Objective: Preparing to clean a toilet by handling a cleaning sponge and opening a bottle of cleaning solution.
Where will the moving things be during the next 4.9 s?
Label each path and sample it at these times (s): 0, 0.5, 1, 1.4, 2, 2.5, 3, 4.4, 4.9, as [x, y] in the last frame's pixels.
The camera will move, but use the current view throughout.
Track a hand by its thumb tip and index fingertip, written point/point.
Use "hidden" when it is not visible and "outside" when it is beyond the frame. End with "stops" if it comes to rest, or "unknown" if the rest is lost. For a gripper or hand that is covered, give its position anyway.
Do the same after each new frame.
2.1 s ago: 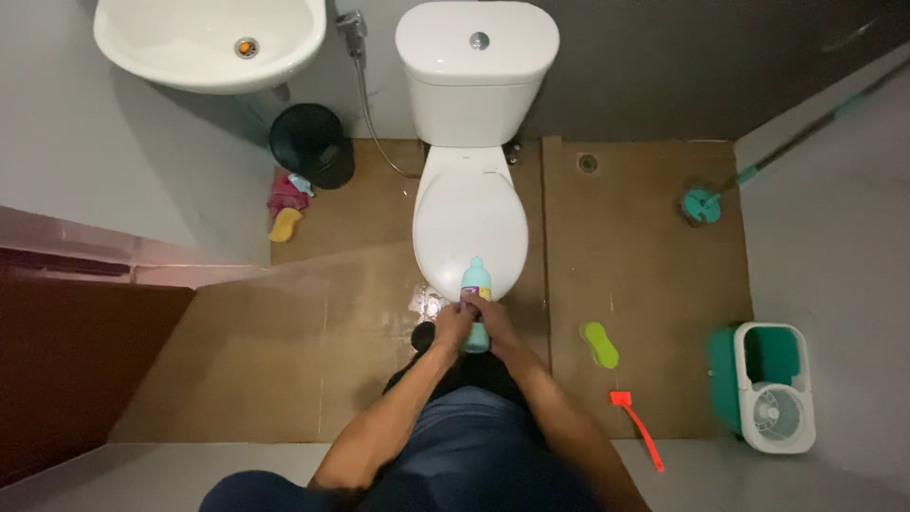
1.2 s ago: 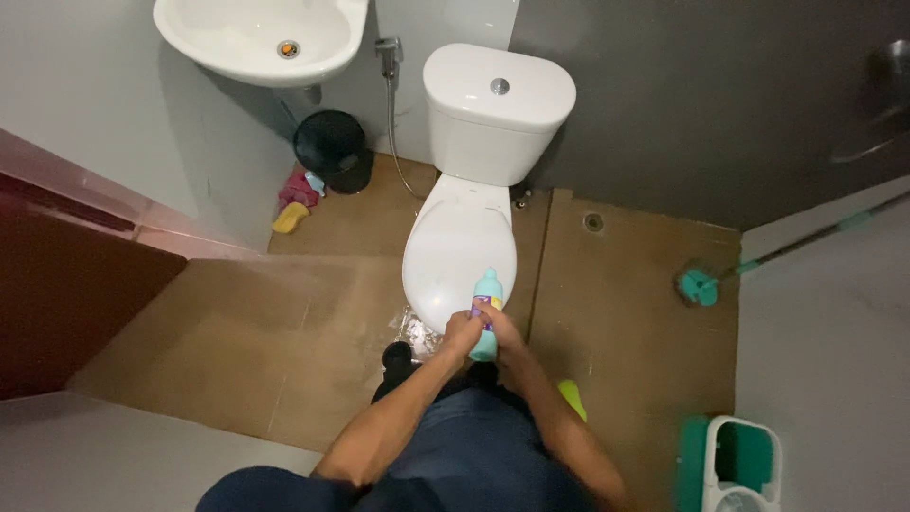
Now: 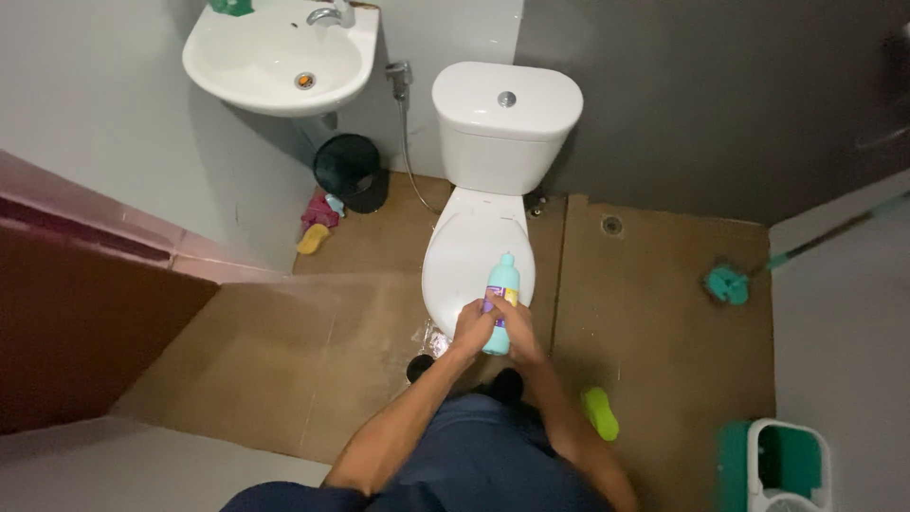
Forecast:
turquoise cleaner bottle: [500, 303] [457, 310] [449, 332] [486, 338] [453, 337] [475, 343] [486, 345] [485, 341] [448, 343]
left hand: [498, 310]/[495, 313] [457, 315]/[457, 314] [449, 335]/[452, 336] [483, 339]/[484, 347] [453, 338]/[459, 339] [475, 344]/[476, 352] [487, 344]/[480, 352] [485, 341]/[480, 349] [447, 343]/[445, 349]
right hand: [491, 296]/[485, 300] [445, 304]/[442, 306] [438, 323]/[437, 331] [475, 326]/[472, 331] [441, 327]/[441, 337] [464, 332]/[462, 339] [479, 329]/[471, 333] [478, 326]/[474, 330] [437, 332]/[437, 341]

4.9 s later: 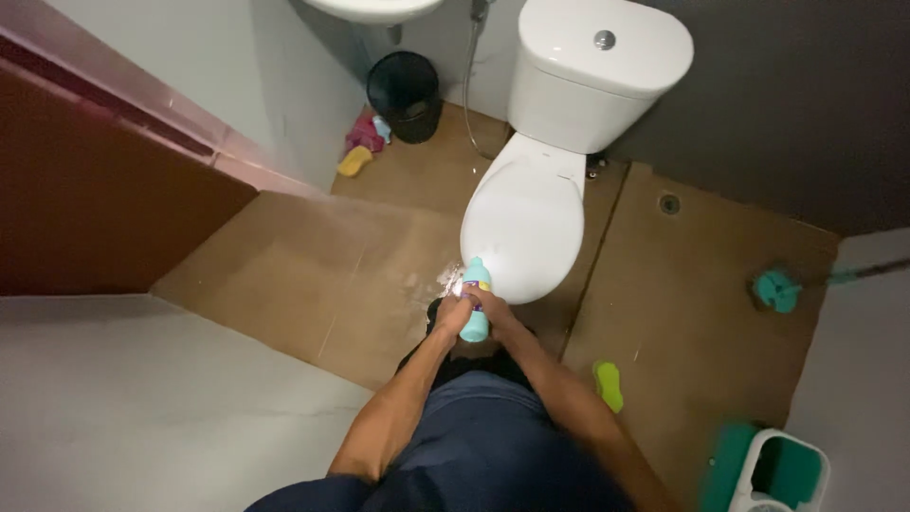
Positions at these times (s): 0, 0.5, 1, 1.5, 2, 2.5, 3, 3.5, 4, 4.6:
turquoise cleaner bottle: [476, 299] [490, 314] [458, 327] [458, 324] [508, 378] [443, 346] [467, 373] [464, 379] [438, 369] [478, 405]
left hand: [477, 298]/[472, 304] [491, 311]/[487, 314] [456, 326]/[453, 330] [457, 321]/[455, 330] [511, 373]/[499, 372] [442, 344]/[440, 350] [467, 361]/[458, 365] [464, 371]/[463, 375] [437, 363]/[432, 374] [480, 399]/[475, 390]
right hand: [468, 285]/[465, 294] [487, 298]/[480, 301] [455, 313]/[449, 316] [451, 311]/[448, 318] [510, 360]/[503, 360] [434, 331]/[429, 336] [465, 358]/[457, 361] [460, 365]/[453, 368] [429, 357]/[427, 363] [476, 389]/[471, 389]

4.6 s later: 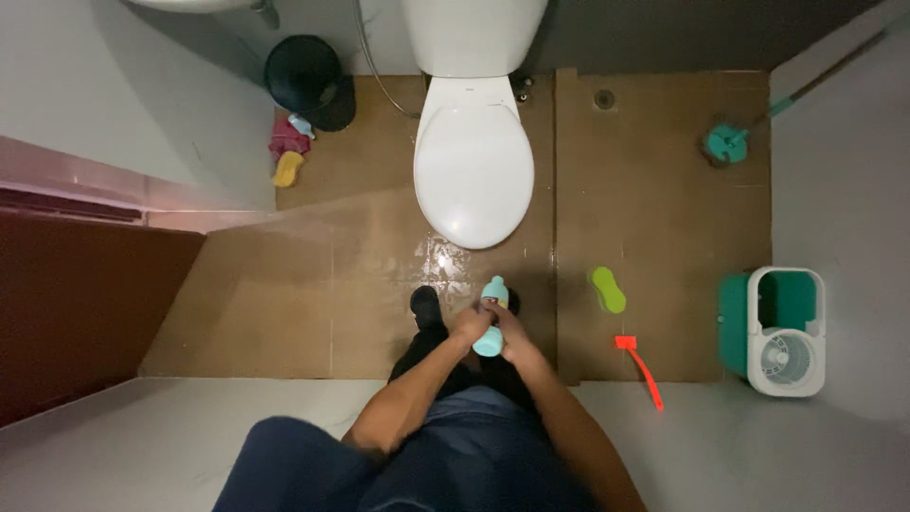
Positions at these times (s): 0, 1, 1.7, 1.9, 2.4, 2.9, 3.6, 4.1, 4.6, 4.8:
turquoise cleaner bottle: [492, 316] [492, 324] [442, 312] [447, 305] [486, 272] [457, 199] [421, 71] [398, 34] [393, 24] [393, 22]
left hand: [492, 309]/[485, 305] [492, 313]/[486, 310] [441, 306]/[439, 318] [446, 299]/[442, 306] [485, 269]/[479, 272] [460, 203]/[456, 204] [458, 76]/[415, 67] [438, 43]/[393, 31] [436, 30]/[386, 3] [437, 31]/[384, 2]
right hand: [486, 301]/[480, 304] [485, 310]/[479, 313] [430, 297]/[428, 307] [436, 290]/[431, 299] [479, 256]/[471, 263] [445, 193]/[442, 200] [412, 78]/[402, 55] [384, 52]/[380, 26] outside outside

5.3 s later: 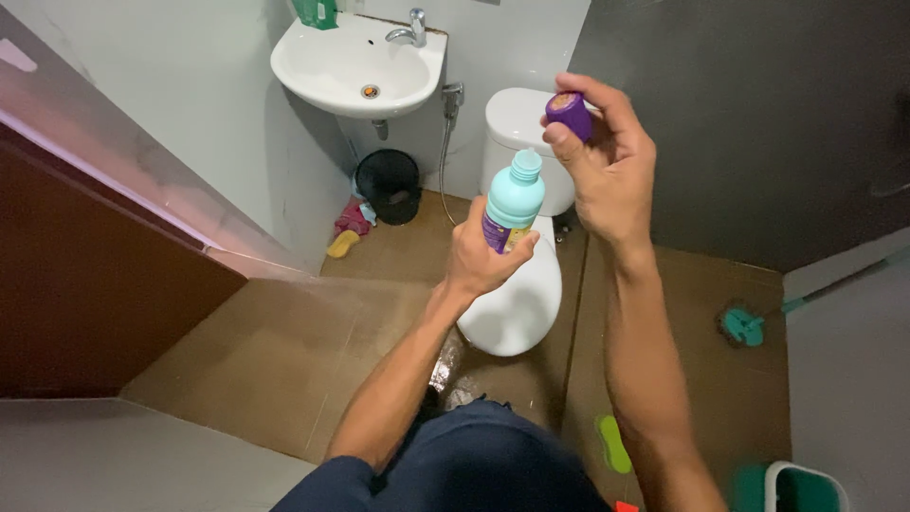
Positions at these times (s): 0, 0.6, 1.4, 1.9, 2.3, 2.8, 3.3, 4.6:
turquoise cleaner bottle: [510, 216] [514, 218] [513, 218] [510, 214] [507, 206] [508, 205] [485, 202] [429, 100]
purple bottle cap: [569, 115] [569, 116] [535, 153] [535, 143] [525, 138] [526, 139] [500, 136] [443, 46]
left hand: [535, 236]/[505, 209] [535, 236]/[512, 202] [533, 234]/[509, 198] [533, 229]/[507, 201] [530, 222]/[504, 196] [531, 220]/[506, 193] [506, 217]/[486, 194] [446, 124]/[434, 108]
right hand: [551, 129]/[571, 79] [582, 111]/[574, 84] [523, 161]/[538, 129] [514, 162]/[539, 108] [537, 159]/[549, 114] [534, 156]/[542, 113] [486, 147]/[492, 106] [431, 51]/[438, 39]

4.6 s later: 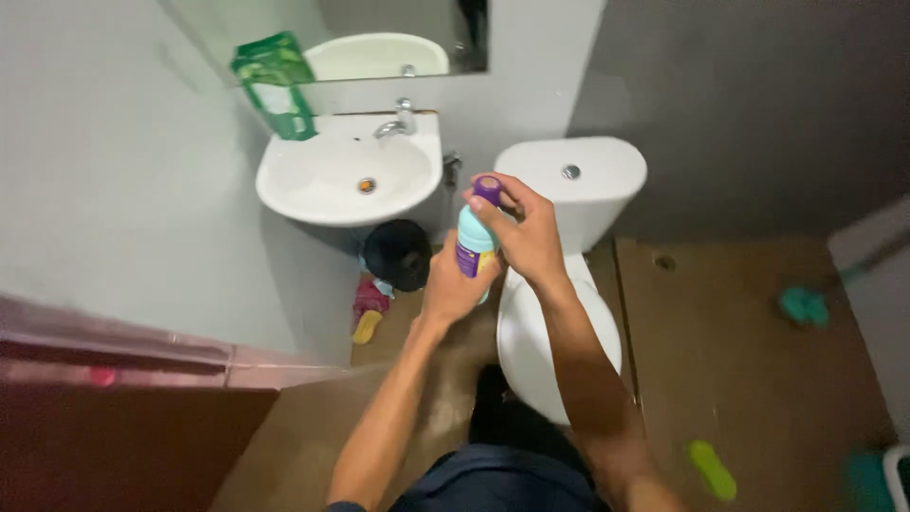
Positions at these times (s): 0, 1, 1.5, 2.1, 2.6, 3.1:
turquoise cleaner bottle: [476, 246] [531, 312] [588, 363] [709, 373] [679, 378] [664, 375]
purple bottle cap: [486, 192] [550, 267] [613, 329] [713, 343] [681, 357] [675, 356]
left hand: [498, 262]/[475, 242] [546, 340]/[517, 290] [601, 383]/[579, 335] [718, 402]/[699, 359] [687, 396]/[675, 362] [661, 389]/[655, 362]
right hand: [475, 204]/[476, 182] [538, 277]/[543, 246] [603, 343]/[607, 304] [706, 390]/[712, 335] [675, 388]/[683, 348] [660, 381]/[674, 357]

